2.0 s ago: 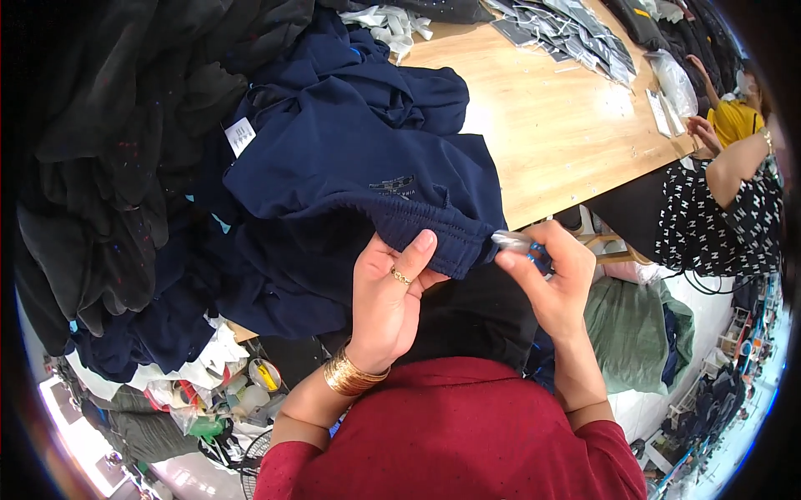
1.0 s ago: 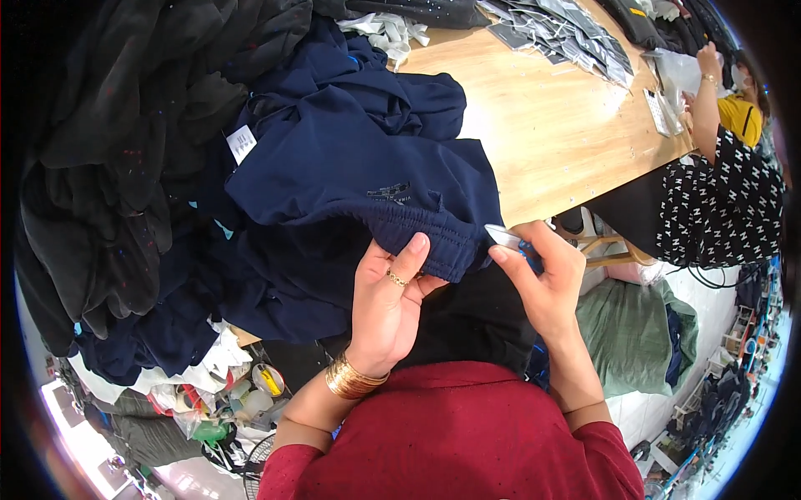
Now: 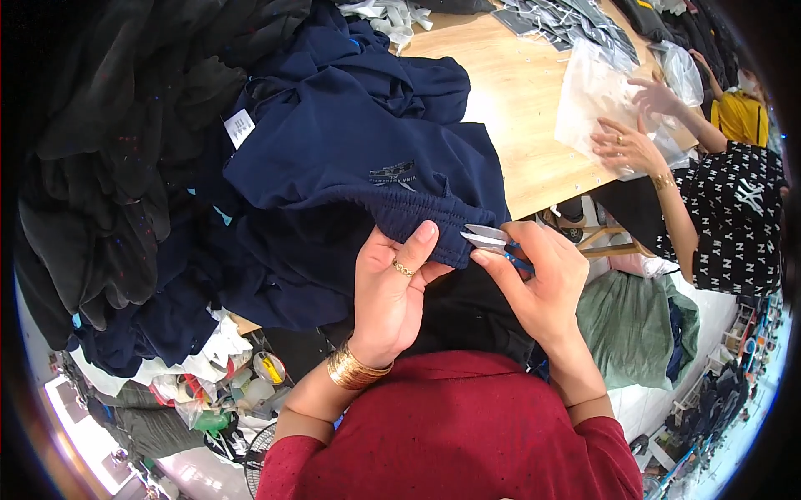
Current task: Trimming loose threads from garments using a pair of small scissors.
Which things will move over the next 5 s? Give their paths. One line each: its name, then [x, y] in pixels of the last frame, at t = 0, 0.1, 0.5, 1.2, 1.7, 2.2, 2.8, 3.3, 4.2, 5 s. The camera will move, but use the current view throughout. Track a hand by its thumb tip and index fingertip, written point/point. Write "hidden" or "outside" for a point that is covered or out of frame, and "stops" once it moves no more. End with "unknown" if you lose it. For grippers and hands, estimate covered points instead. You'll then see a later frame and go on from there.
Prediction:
small blue-handled thread snips: [503, 244] [504, 243] [529, 230] [513, 265] [517, 233] [507, 241] [525, 239] [503, 263] [511, 253] [501, 257]
left hand: [420, 224]/[433, 211] [421, 225]/[432, 213] [420, 224]/[436, 210] [422, 226]/[437, 215] [422, 224]/[439, 217] [422, 228]/[437, 219] [418, 229]/[432, 214] [429, 243]/[434, 225] [424, 233]/[431, 225] [446, 248]/[437, 210]
right hand: [478, 251]/[505, 241] [479, 250]/[506, 241] [496, 242]/[516, 219] [469, 254]/[462, 237] [488, 246]/[505, 226] [484, 255]/[503, 237] [496, 255]/[520, 229] [480, 273]/[497, 251] [483, 263]/[503, 241] [479, 269]/[498, 243]

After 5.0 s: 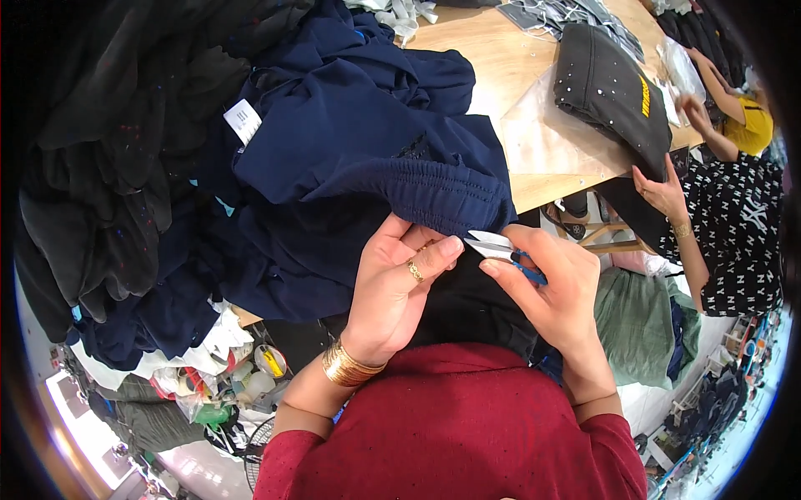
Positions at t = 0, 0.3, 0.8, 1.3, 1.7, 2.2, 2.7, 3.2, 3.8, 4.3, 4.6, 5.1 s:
navy shorts with light blue stripes: [376, 150] [376, 150] [374, 149] [369, 149] [355, 156] [357, 205] [344, 183] [486, 156] [454, 194] [427, 72] [403, 147] [403, 155]
small blue-handled thread snips: [509, 251] [509, 251] [508, 253] [553, 244] [524, 226] [610, 192] [471, 226] [752, 113] [698, 136] hidden [570, 196] [555, 225]
left hand: [454, 241]/[445, 202] [454, 241]/[447, 199] [455, 243]/[444, 199] [456, 244]/[442, 202] [342, 182]/[375, 170] [207, 198]/[231, 194] [421, 209]/[409, 217] [279, 158]/[285, 104] [241, 163]/[249, 135] [141, 91]/[134, 20] [293, 194]/[285, 150] [332, 221]/[285, 182]
right hand: [486, 263]/[506, 237] [485, 263]/[505, 239] [486, 264]/[507, 240] [491, 259]/[516, 190] [482, 256]/[493, 215] [570, 210]/[571, 187] [441, 224]/[454, 124] [720, 91]/[711, 66] [684, 120]/[675, 106] [721, 74]/[716, 55] [562, 200]/[558, 182] [540, 233]/[541, 211]

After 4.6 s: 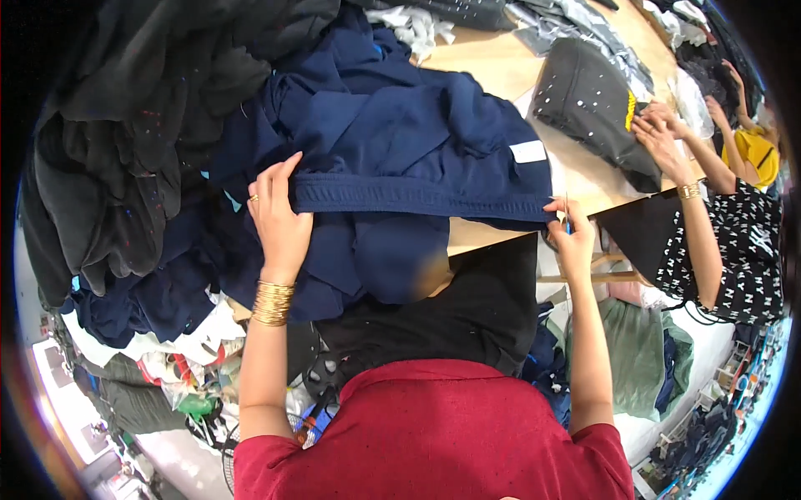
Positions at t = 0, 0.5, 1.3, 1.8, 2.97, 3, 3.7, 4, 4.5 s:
navy shorts with light blue stripes: [407, 162] [407, 170] [419, 170] [389, 191] [426, 128] [421, 141] [399, 153] [394, 189] [357, 201]
small blue-handled thread snips: [566, 221] [549, 249] [592, 220] [562, 221] [519, 285] [500, 279] [521, 232] [585, 268] [533, 209]
left hand: [299, 197]/[295, 154] [333, 228]/[292, 185] [372, 233]/[379, 234] [266, 235]/[277, 228] outside [238, 35]/[250, 27] [223, 177]/[224, 156] [183, 222]/[194, 206] [191, 247]/[195, 235]
right hand: [557, 224]/[555, 207] [534, 256]/[536, 234] [575, 208]/[574, 194] [544, 212]/[543, 194] [540, 249]/[534, 231] [518, 264]/[510, 250] [511, 235]/[519, 229] [554, 274]/[559, 272] [513, 209]/[508, 207]

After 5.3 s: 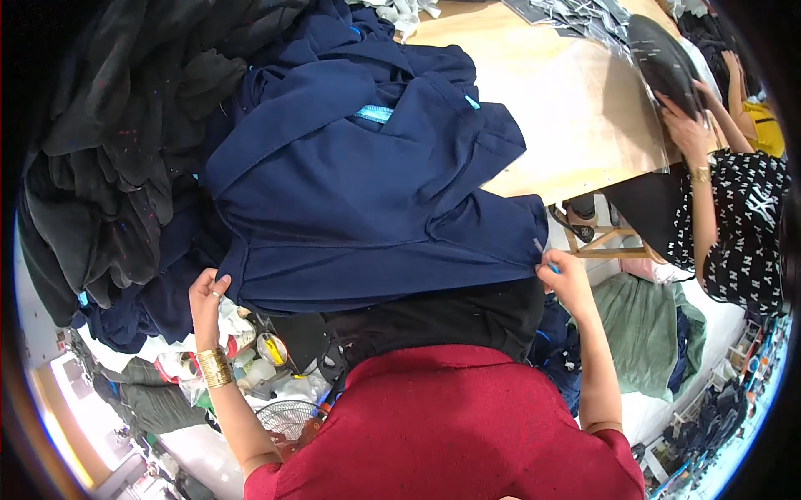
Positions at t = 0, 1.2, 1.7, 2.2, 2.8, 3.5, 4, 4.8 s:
navy shorts with light blue stripes: [363, 206] [367, 205] [372, 262] [372, 33] [389, 138] stops
small blue-handled thread snips: [547, 259] [602, 185] [697, 231] [736, 148] [576, 245] [502, 344] [505, 349] [515, 354]
left hand: [225, 277]/[225, 282] [205, 235]/[209, 220] [167, 292]/[209, 242] [83, 86]/[99, 48] [292, 237]/[251, 162] [365, 375]/[383, 360] [380, 373]/[390, 357] [380, 355]/[383, 349]
right hand: [541, 268]/[543, 269] [585, 176]/[584, 172] [676, 242]/[666, 211] [730, 91]/[734, 106] [568, 255]/[571, 246] [481, 353]/[479, 345] [495, 365]/[486, 350] [501, 354]/[503, 350]

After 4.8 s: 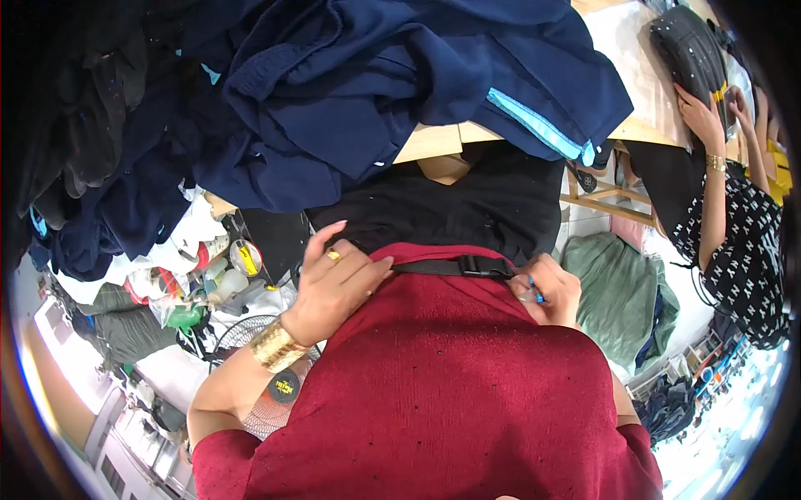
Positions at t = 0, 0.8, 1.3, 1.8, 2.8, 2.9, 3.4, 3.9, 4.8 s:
navy shorts with light blue stripes: [407, 75] [407, 75] [407, 75] [407, 75] [407, 75] [407, 75] [407, 75] [407, 75] [457, 1]
small blue-handled thread snips: [533, 289] [516, 252] [510, 217] [540, 201] [491, 248] [494, 247] [482, 235] [591, 132] [557, 71]
left hand: [380, 271]/[387, 263] [377, 275]/[370, 268] [347, 204]/[340, 201] [418, 265]/[436, 250] [361, 270]/[366, 263] [366, 261]/[379, 254] [366, 246]/[369, 234] [457, 268]/[468, 266] [491, 46]/[487, 44]
right hand: [517, 286]/[522, 282] [499, 274]/[500, 267] [511, 221]/[511, 202] [536, 204]/[539, 195] [499, 258]/[502, 251] [510, 268]/[507, 257] [491, 252]/[503, 251] [565, 128]/[559, 131] [525, 69]/[529, 65]

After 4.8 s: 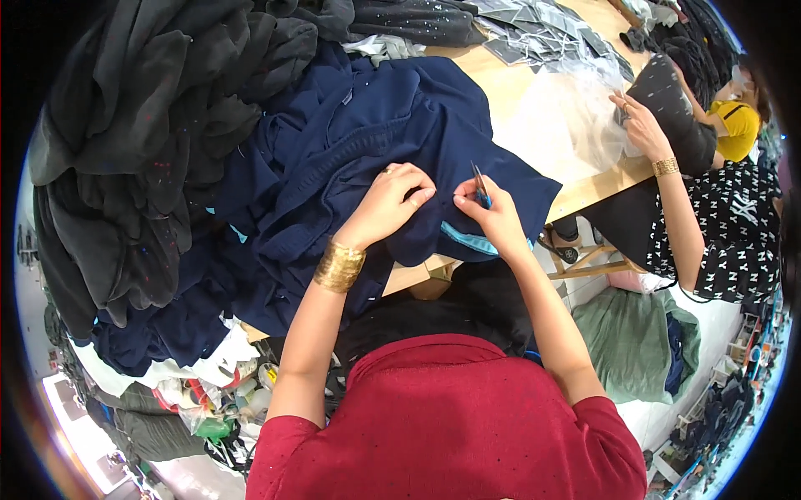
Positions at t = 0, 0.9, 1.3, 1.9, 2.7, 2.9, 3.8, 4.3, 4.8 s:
navy shorts with light blue stripes: [394, 169] [384, 189] [383, 184] [386, 183] [396, 191] [396, 191] [401, 186] [378, 211] [385, 225]
small blue-handled thread snips: [482, 191] [500, 212] [486, 220] [476, 230] [481, 225] [468, 259] [535, 185] [564, 209] [538, 213]
left hand: [428, 192]/[426, 189] [431, 236]/[435, 234] [445, 235]/[444, 221] [434, 210]/[434, 213] [367, 191]/[370, 198] [317, 193]/[293, 177] [279, 225]/[279, 171] [261, 208]/[242, 173] [314, 264]/[282, 199]
right hand: [458, 200]/[461, 195] [463, 225]/[464, 225] [455, 225]/[457, 218] [466, 241]/[478, 223] [465, 238]/[479, 213] [457, 267]/[463, 242] [509, 187]/[505, 187] [538, 213]/[539, 210] [528, 218]/[528, 209]

